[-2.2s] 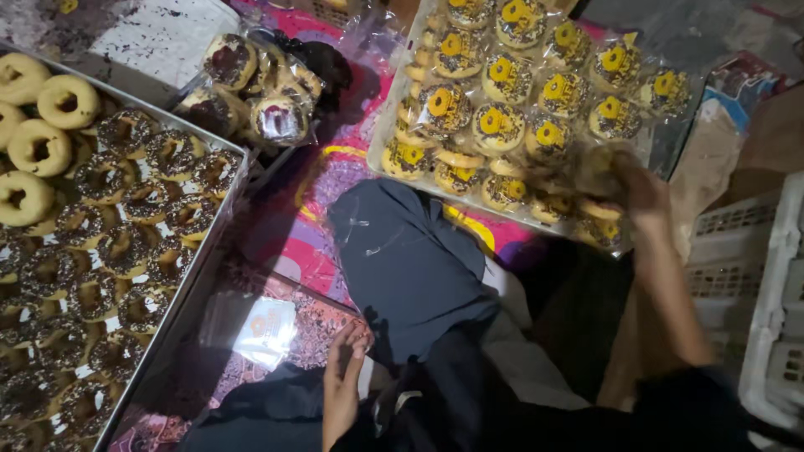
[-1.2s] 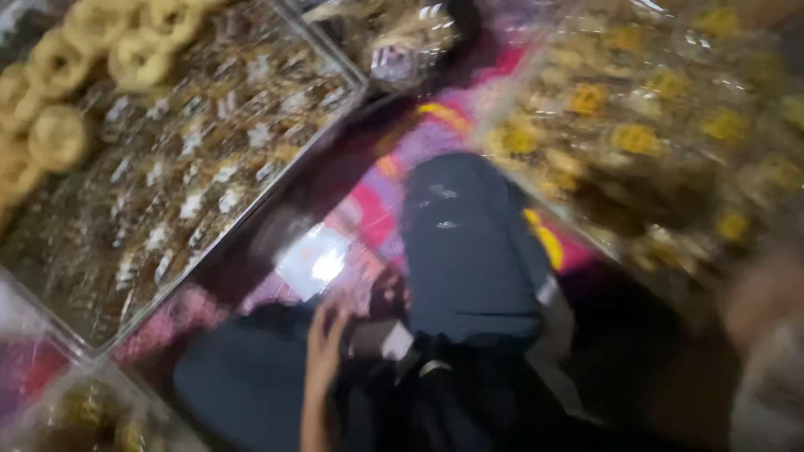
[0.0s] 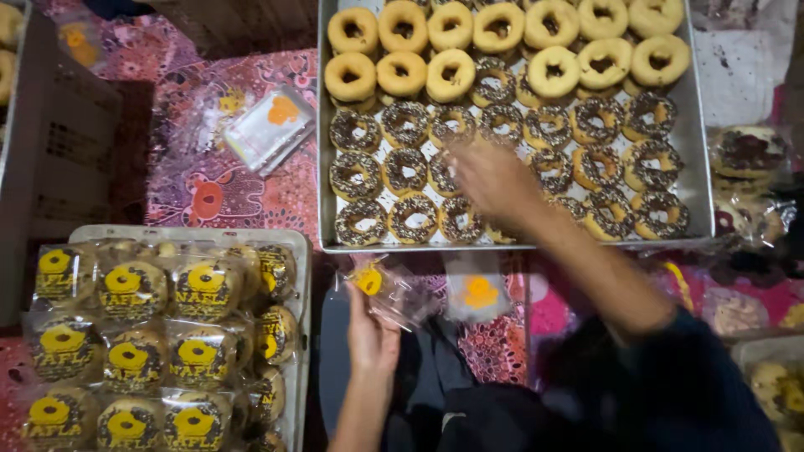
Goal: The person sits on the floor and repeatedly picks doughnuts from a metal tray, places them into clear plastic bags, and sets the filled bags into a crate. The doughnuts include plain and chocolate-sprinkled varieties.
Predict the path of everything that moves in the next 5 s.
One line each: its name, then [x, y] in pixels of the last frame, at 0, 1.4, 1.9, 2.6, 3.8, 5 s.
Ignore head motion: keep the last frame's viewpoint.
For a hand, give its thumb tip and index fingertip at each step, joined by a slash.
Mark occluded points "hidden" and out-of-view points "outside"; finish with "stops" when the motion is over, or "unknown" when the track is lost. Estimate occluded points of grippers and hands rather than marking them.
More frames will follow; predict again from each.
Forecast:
chocolate-sprinkled doughnut: [450, 74] [452, 299] [451, 317] [507, 449] [475, 331] hidden
clear plastic bag with yellow logo: [387, 291] [461, 311] [454, 317] [514, 448] [475, 330] hidden
left hand: [357, 287]/[378, 272] [442, 309]/[457, 307] [445, 334]/[456, 324] [492, 443]/[502, 431] [442, 387]/[426, 354] [329, 308]/[349, 292]
right hand: [454, 175]/[445, 154] [539, 405]/[521, 397] [465, 363]/[493, 290] [515, 419]/[513, 406] [496, 329]/[500, 312] [425, 215]/[417, 214]

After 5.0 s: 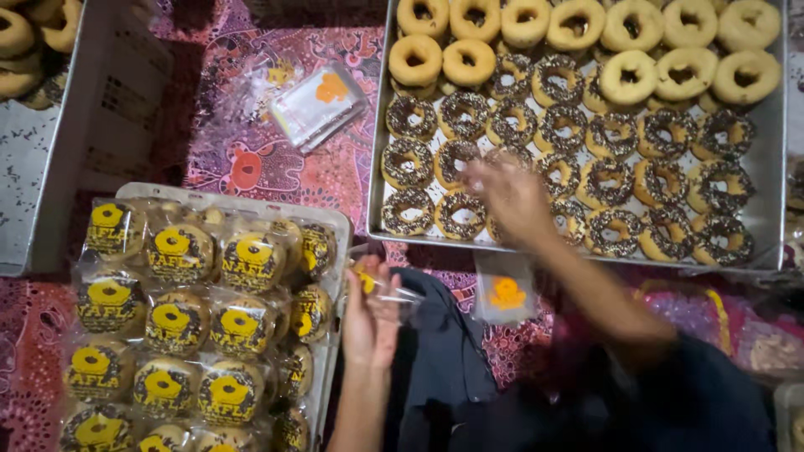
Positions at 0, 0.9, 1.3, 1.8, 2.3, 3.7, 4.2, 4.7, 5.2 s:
chocolate-sprinkled doughnut: [467, 62] [533, 366] [587, 442] [541, 409] [503, 382] [595, 279] stops
clear plastic bag with yellow logo: [379, 286] [513, 323] [570, 405] [528, 388] [491, 372] [595, 282] stops
chocolate-sprinkled doughnut: [415, 59] [415, 59] [415, 59] [415, 59] [415, 59] [415, 59] [476, 153] [508, 331] [547, 342]
clear plastic bag with yellow logo: hidden hidden hidden hidden hidden [425, 288] [401, 252] [493, 284] [529, 309]
left hand: [357, 276]/[379, 263] [524, 327]/[524, 290] [530, 377]/[539, 359] outside [449, 386]/[446, 383] [395, 280]/[412, 267] [358, 244]/[393, 227] [493, 293]/[505, 270] [531, 342]/[512, 306]
right hand: [475, 191]/[465, 189] [548, 364]/[556, 313] [598, 397]/[593, 381] [613, 450]/[608, 386] [511, 380]/[507, 376] [454, 326]/[448, 307] [486, 169]/[481, 150] [538, 339]/[537, 292] [573, 377]/[580, 365]

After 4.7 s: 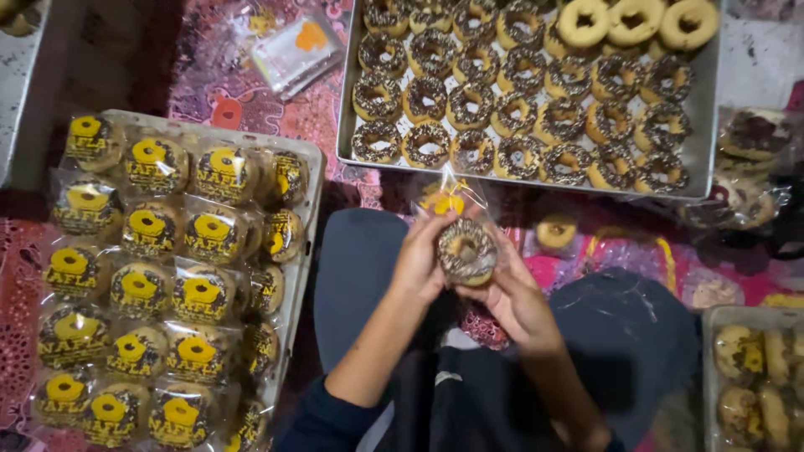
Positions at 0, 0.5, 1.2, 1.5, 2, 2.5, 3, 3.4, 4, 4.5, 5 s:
chocolate-sprinkled doughnut: [466, 250] [498, 251] [472, 328] [460, 362] [418, 296] [567, 222] stops
clear plastic bag with yellow logo: [457, 220] [492, 241] [469, 322] [459, 357] [417, 297] [567, 225] stops
chocolate-sprinkled doughnut: [584, 21] [584, 21] [584, 21] [584, 21] [584, 21] [584, 21] [584, 21] [594, 22] [501, 265] [505, 280] [511, 328]
clear plastic bag with yellow logo: hidden hidden hidden hidden hidden [477, 239] [490, 211] [434, 207] [495, 238] [507, 278] [515, 311]
left hand: [453, 212]/[466, 197] [486, 257]/[472, 232] [526, 382]/[530, 372] [439, 308]/[447, 303] [406, 324]/[401, 309] [474, 254]/[455, 214] [462, 220]/[462, 209] [406, 179]/[434, 173] [503, 228]/[511, 206] [499, 262]/[490, 231] [506, 288]/[523, 275]
right hand: [495, 262]/[496, 223] [520, 279]/[524, 264] [544, 337]/[534, 305] [476, 308]/[461, 298] [428, 302]/[429, 284] [493, 228]/[494, 228] [486, 241]/[483, 228] [606, 42]/[602, 31] [521, 267]/[507, 240] [543, 278]/[535, 269] [550, 302]/[549, 294]

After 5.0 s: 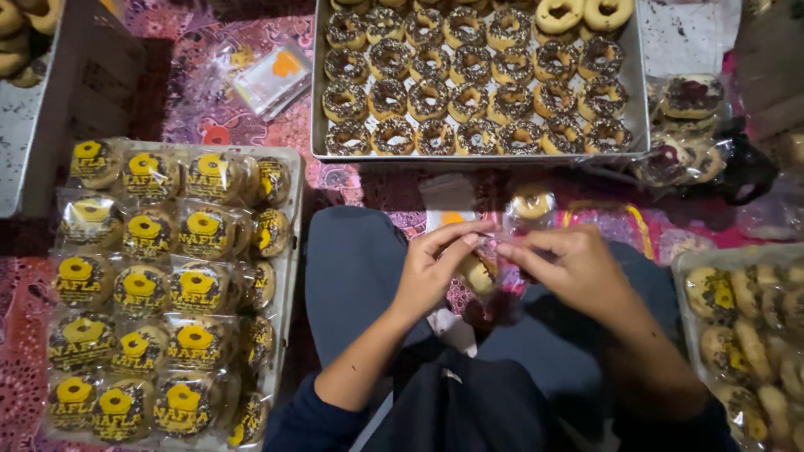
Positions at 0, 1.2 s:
left hand: [471, 238]/[487, 226] [491, 307]/[498, 310]
right hand: [513, 248]/[513, 244] [478, 346]/[477, 329]

